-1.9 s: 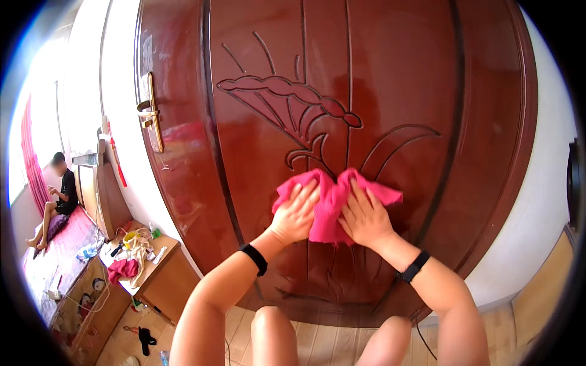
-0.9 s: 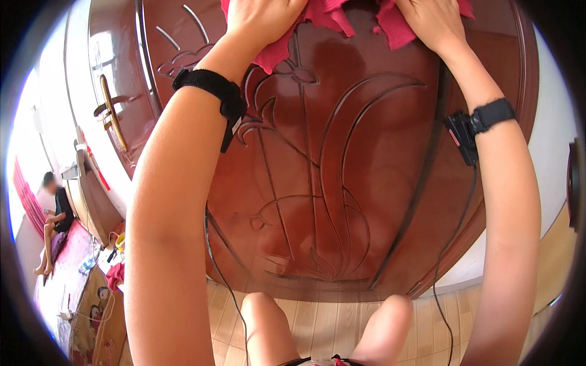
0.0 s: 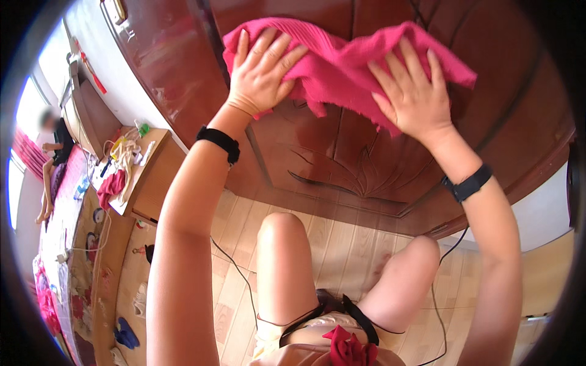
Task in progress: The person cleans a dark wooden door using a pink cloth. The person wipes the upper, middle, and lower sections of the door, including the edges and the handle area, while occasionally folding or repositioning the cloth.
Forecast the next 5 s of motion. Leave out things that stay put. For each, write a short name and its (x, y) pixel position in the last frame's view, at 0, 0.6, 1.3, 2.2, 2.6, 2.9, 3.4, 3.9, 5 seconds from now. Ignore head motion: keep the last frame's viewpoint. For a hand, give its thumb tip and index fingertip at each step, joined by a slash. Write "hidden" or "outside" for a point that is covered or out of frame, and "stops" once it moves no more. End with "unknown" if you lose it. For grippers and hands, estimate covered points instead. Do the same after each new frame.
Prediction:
pink cloth: (346, 69) (318, 171) (295, 194) (355, 133) (350, 192) (348, 213) (356, 213) (448, 144) (243, 40)
left hand: (294, 77)/(305, 46) (289, 173)/(311, 170) (282, 191)/(296, 189) (320, 142)/(332, 129) (322, 184)/(341, 184) (325, 202)/(338, 203) (335, 208)/(351, 206) (414, 131)/(445, 131) (242, 71)/(207, 49)
right hand: (377, 93)/(369, 60) (346, 183)/(329, 177) (305, 187)/(288, 183) (377, 152)/(363, 137) (378, 187)/(360, 187) (379, 224)/(365, 218) (379, 221)/(375, 214) (481, 161)/(477, 148) (275, 37)/(247, 17)

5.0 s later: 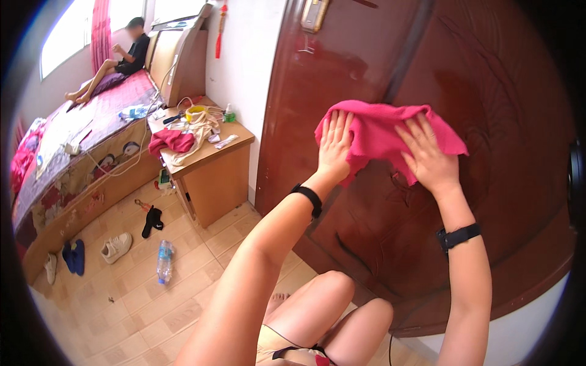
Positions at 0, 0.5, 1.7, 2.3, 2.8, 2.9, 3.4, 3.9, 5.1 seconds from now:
pink cloth: (380, 133) (331, 76) (451, 188) (470, 116) (456, 86) (449, 97) (460, 197) (472, 107) (487, 39)
left hand: (357, 148)/(349, 114) (333, 90)/(302, 60) (428, 196)/(446, 180) (458, 124)/(460, 98) (452, 102)/(455, 75) (442, 111)/(448, 83) (436, 198)/(452, 184) (450, 108)/(457, 83) (474, 46)/(475, 20)
right hand: (405, 152)/(400, 126) (344, 81)/(340, 57) (471, 205)/(488, 187) (487, 149)/(501, 126) (467, 111)/(478, 87) (451, 124)/(465, 98) (469, 222)/(489, 202) (506, 142)/(511, 111) (520, 60)/(521, 33)

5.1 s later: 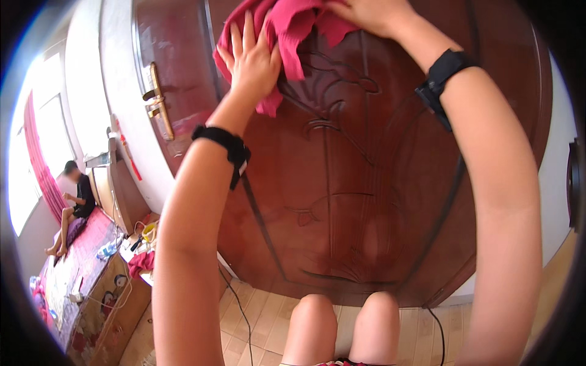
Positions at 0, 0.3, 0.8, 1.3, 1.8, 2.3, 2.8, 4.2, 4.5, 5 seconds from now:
pink cloth: (286, 26) (340, 41) (383, 29) (400, 47) (296, 25) (312, 65) (359, 201) (445, 82) (513, 141) (441, 140)
left hand: (279, 44)/(267, 20) outside outside (445, 9)/outside (305, 5)/outside (283, 68)/(280, 35) (328, 203)/(342, 184) (500, 52)/(502, 23) (509, 123)/(521, 102) (408, 131)/(431, 106)
right hand: (324, 10)/outside (445, 3)/outside (481, 18)/outside (478, 16)/outside (334, 4)/outside (339, 82)/(325, 43) (382, 219)/(363, 210) (523, 60)/(519, 36) (527, 141)/(531, 117) (444, 152)/(452, 123)

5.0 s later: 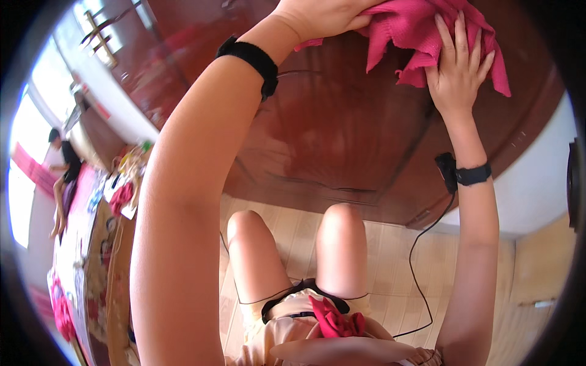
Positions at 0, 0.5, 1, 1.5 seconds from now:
pink cloth: (417, 32) (277, 28) (208, 102) (172, 161)
left hand: (369, 17)/outside (224, 57)/(248, 7) (179, 148)/(189, 125) (156, 198)/(160, 182)
right hand: (423, 49)/(434, 16) (313, 44)/(287, 11) (249, 95)/(219, 95) (195, 149)/(180, 154)

